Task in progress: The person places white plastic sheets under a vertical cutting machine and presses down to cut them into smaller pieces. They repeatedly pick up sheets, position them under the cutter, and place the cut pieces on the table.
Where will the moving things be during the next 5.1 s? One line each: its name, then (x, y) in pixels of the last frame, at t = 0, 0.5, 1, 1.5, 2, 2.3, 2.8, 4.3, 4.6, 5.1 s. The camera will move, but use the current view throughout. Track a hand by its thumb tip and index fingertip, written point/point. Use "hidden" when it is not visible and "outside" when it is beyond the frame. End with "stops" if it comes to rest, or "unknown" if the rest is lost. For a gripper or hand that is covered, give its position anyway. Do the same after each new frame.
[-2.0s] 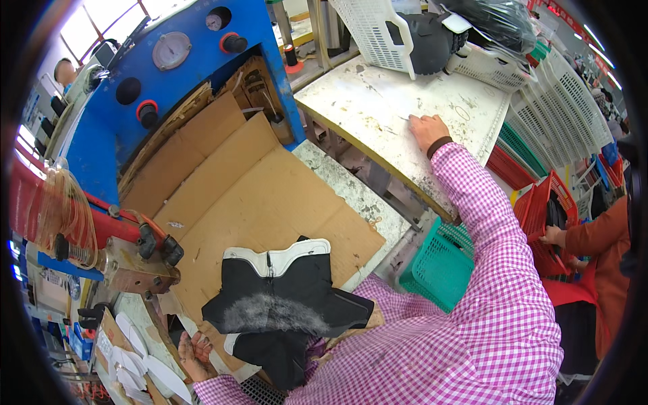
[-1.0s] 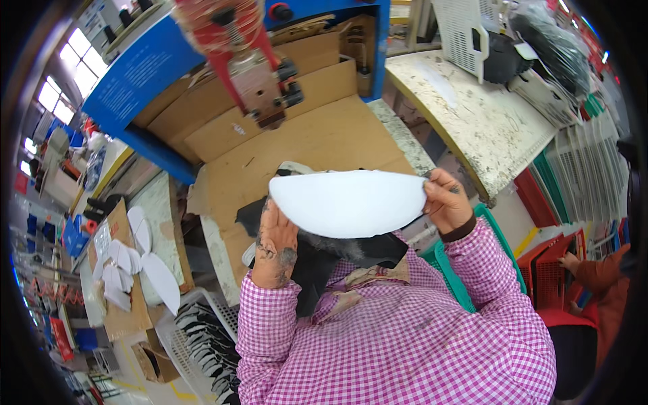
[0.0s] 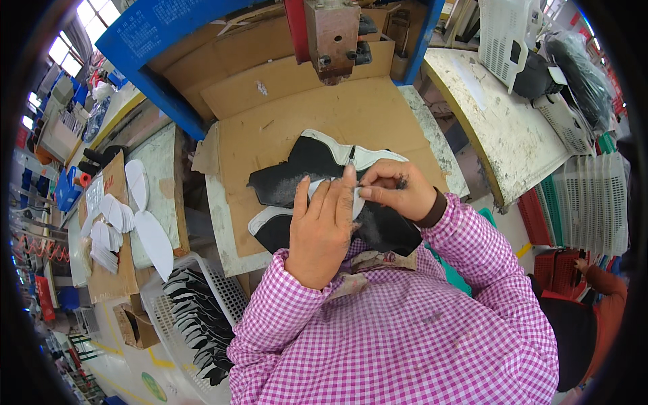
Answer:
white half-moon plastic sheet: (355, 200) (374, 178) (375, 176) (374, 185) (340, 194) (333, 196) (334, 198) (308, 194) (304, 195) (312, 194)
black shoe upper with white trim: (304, 174) (304, 174) (332, 188) (332, 186) (308, 184) (303, 186) (301, 185) (297, 150) (305, 164) (316, 168)
left hand: (352, 223)/(346, 170) (299, 226)/(305, 220) (314, 216)/(315, 213) (302, 203)/(308, 206) (307, 201)/(309, 205) (309, 201)/(312, 204) (303, 199)/(312, 204) (303, 185)/(300, 181) (278, 187)/(269, 180) (285, 201)/(278, 189)
right hand: (363, 192)/(362, 188) (408, 184)/(406, 182) (407, 184)/(402, 183) (405, 187)/(404, 187) (385, 203)/(383, 198) (376, 208)/(377, 204) (372, 212)/(373, 206) (375, 225)/(316, 188) (389, 221)/(386, 163) (380, 222)/(377, 186)

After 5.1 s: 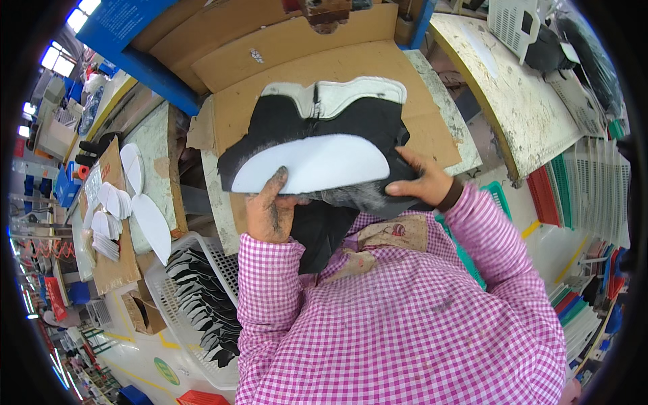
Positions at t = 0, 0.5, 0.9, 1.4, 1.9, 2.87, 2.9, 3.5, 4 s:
white half-moon plastic sheet: (312, 162) (310, 181) (314, 189) (314, 188) (331, 192) (293, 187) (292, 186) (306, 178) hidden
black shoe upper with white trim: (314, 132) (314, 152) (309, 165) (303, 164) (305, 172) (293, 165) (294, 164) (314, 157) (373, 150)
left hand: (282, 171)/(275, 158) (285, 189)/(280, 176) (293, 192)/(292, 185) (289, 194)/(283, 188) (311, 200)/(303, 178) (282, 191)/(278, 183) (278, 190)/(275, 182) (293, 181)/(281, 160) (243, 148)/(212, 106)
right hand: (388, 192)/(384, 154) (405, 175)/(392, 129) (380, 185)/(380, 141) (366, 197)/(341, 190) (358, 198)/(338, 192) (327, 207)/(314, 197) (327, 207)/(315, 197) (336, 205)/(314, 195) (438, 135)/(433, 126)

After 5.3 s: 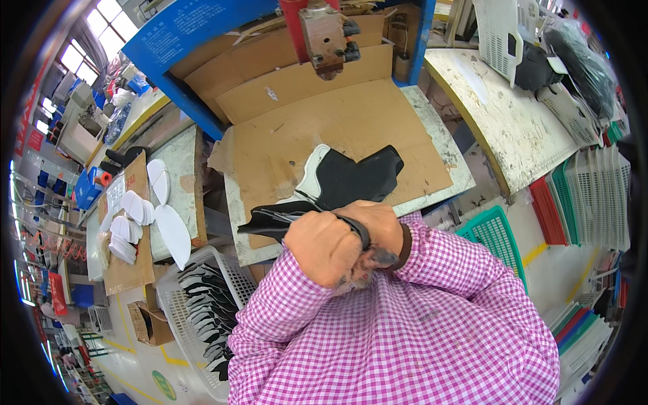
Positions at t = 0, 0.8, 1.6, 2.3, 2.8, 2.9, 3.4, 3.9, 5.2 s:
black shoe upper with white trim: (304, 215) (320, 239) (158, 272) (219, 349) (199, 393) (208, 380) (227, 380) (216, 373) (216, 373)
black shoe upper with white trim: (344, 184) (344, 184) (344, 184) (344, 184) (321, 203) (326, 194) (334, 213) (329, 211) (348, 210)
left hand: (360, 255)/(353, 239) (315, 239)/(302, 222) (159, 318)/(150, 289) (219, 354)/(211, 339) (208, 381)/(206, 384) (230, 367)/(225, 371) (251, 374)/(249, 375) (245, 258)/(234, 247) (228, 181)/(245, 165)
right hand: (341, 257)/(331, 216) (339, 259)/(334, 219) (276, 238)/(267, 141) (234, 302)/(211, 305) (275, 267)/(255, 268) (289, 251)/(271, 250) (339, 180)/(335, 146) (346, 180)/(344, 149) (440, 177)/(427, 165)

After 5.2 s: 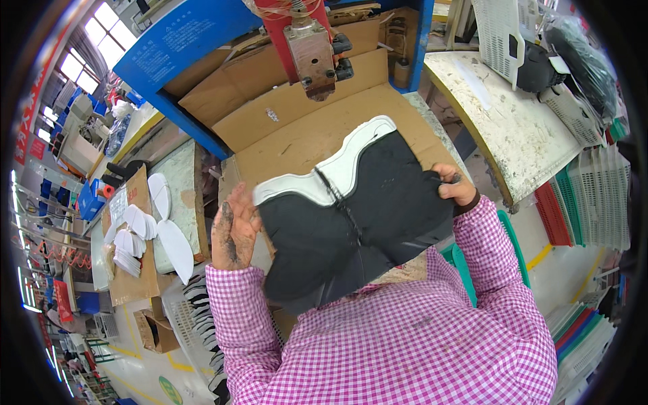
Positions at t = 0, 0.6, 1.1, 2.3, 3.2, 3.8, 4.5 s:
black shoe upper with white trim: (349, 223) (322, 180) (265, 135) (365, 140) (274, 149) (283, 158) (344, 155)
left hand: (226, 203)/(243, 184) (258, 212)/(292, 180) (223, 167)/(218, 156) (284, 164)/(288, 168) (195, 188)/(201, 179) (199, 189)/(203, 180) (247, 180)/(250, 170)
right hand: (441, 192)/(428, 179) (405, 170)/(390, 157) (367, 110)/(357, 97) (455, 131)/(455, 120) (378, 116)/(372, 110) (383, 131)/(379, 123) (452, 140)/(450, 127)

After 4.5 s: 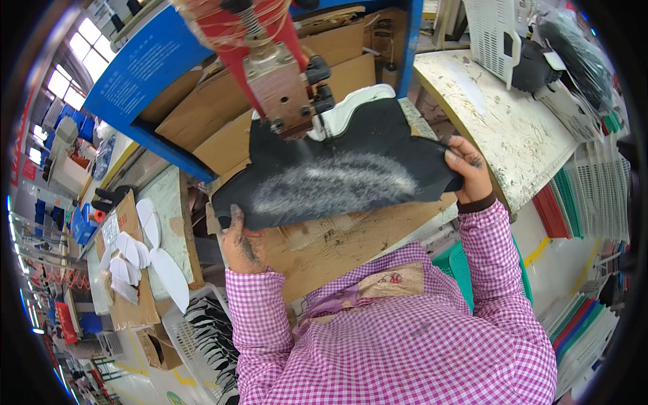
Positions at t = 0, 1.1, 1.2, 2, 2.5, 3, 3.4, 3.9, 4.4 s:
white half-moon plastic sheet: (466, 87) (462, 95) (463, 107) (319, 241) (340, 243) (349, 202) (349, 222) (349, 237) (297, 255)
black shoe upper with white trim: (332, 174) (297, 244) (297, 244) (297, 244) (297, 244) (297, 244) (297, 244) (310, 235) (294, 229)
left hand: (232, 211)/(235, 198) (204, 270)/(203, 266) (209, 269)/(207, 263) (261, 223)/(277, 196) (338, 265)/(324, 224) (286, 277)/(265, 249) (287, 284)/(293, 276) (286, 262)/(292, 259) (286, 259)/(292, 260)
right hand: (448, 157)/(445, 142) (457, 130)/(477, 119) (455, 149)/(474, 132) (398, 204)/(391, 209) (363, 222)/(361, 219) (376, 190)/(375, 190) (379, 216)/(379, 217) (378, 225)/(379, 223) (336, 260)/(327, 252)

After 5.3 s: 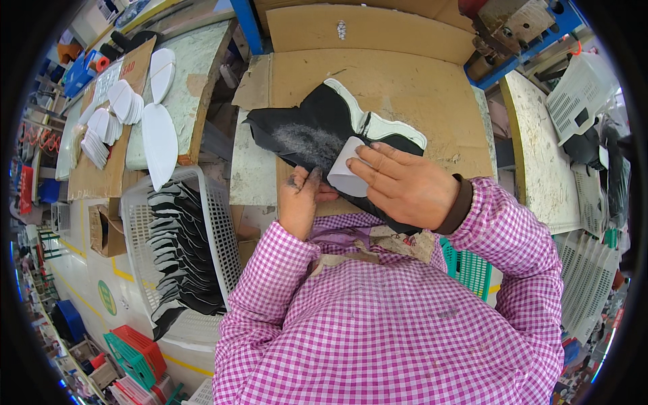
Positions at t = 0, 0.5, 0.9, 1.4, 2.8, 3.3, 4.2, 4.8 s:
white half-moon plastic sheet: (346, 170) (337, 158) (338, 177) (312, 153) (312, 161) (338, 158) (389, 154) (375, 172)
black shoe upper with white trim: (324, 142) (322, 129) (322, 116) (328, 126) (328, 136) (363, 162) (398, 129) (398, 143)
left hand: (316, 172)/(324, 170) (338, 171)/(337, 148) (339, 164)/(335, 143) (304, 147)/(300, 136) (304, 161)/(302, 154) (358, 200)/(365, 177) (339, 187)/(339, 172) (358, 182)/(354, 172)
right hand: (382, 197)/(379, 185) (375, 181)/(354, 161) (354, 172)/(337, 153) (411, 184)/(380, 115) (337, 211)/(326, 177) (342, 209)/(331, 182) (404, 164)/(398, 146) (385, 182)/(385, 169)

